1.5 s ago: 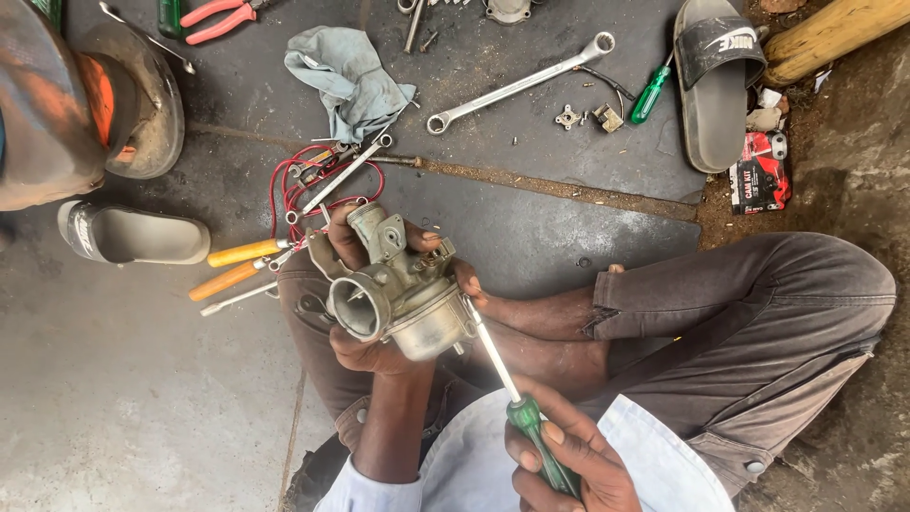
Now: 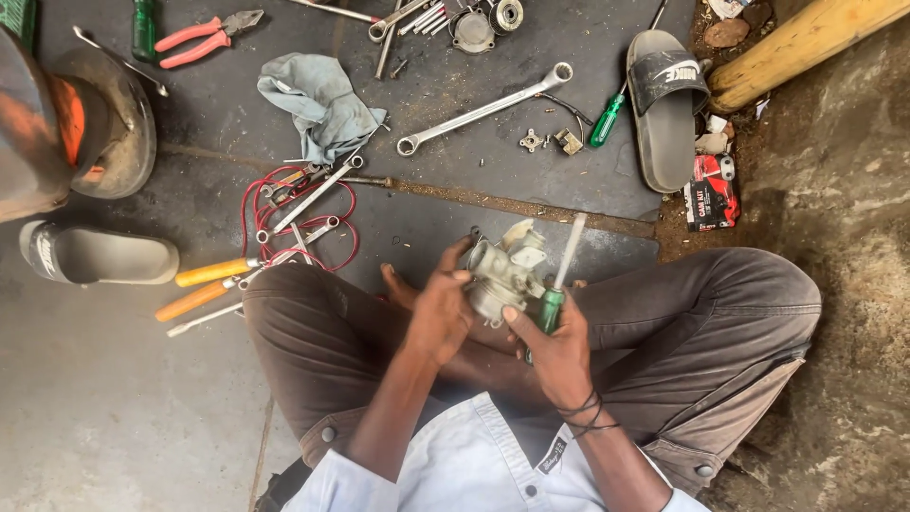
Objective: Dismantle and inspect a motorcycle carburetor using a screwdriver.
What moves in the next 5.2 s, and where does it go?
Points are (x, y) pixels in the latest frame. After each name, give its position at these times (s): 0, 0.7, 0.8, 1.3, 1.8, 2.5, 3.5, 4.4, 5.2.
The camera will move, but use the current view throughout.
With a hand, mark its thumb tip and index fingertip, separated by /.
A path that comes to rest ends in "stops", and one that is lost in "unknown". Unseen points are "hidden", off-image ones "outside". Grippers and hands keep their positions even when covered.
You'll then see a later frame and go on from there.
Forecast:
metal motorcycle carburetor: (503, 276) (318, 240) (324, 237) (355, 238) (352, 235) (350, 235) (276, 233) (263, 232) (273, 225)
short green-handled screwdriver: (555, 294) (499, 257) (492, 258) (502, 262) stops
left hand: (455, 273)/(477, 239) (282, 233)/(314, 215) (286, 230)/(315, 215) (326, 224)/(328, 217) (323, 225)/(329, 220) (320, 226)/(328, 220) (234, 242)/(267, 209) (218, 249)/(252, 213) (228, 236)/(265, 212)
right hand: (506, 312)/(519, 295) (513, 260)/(512, 246) (511, 263)/(509, 249) (408, 243)/(404, 232) (397, 224)/(405, 219) (415, 229)/(408, 220) (474, 204)/(470, 201) (478, 201)/(473, 201) (530, 195)/(528, 194)

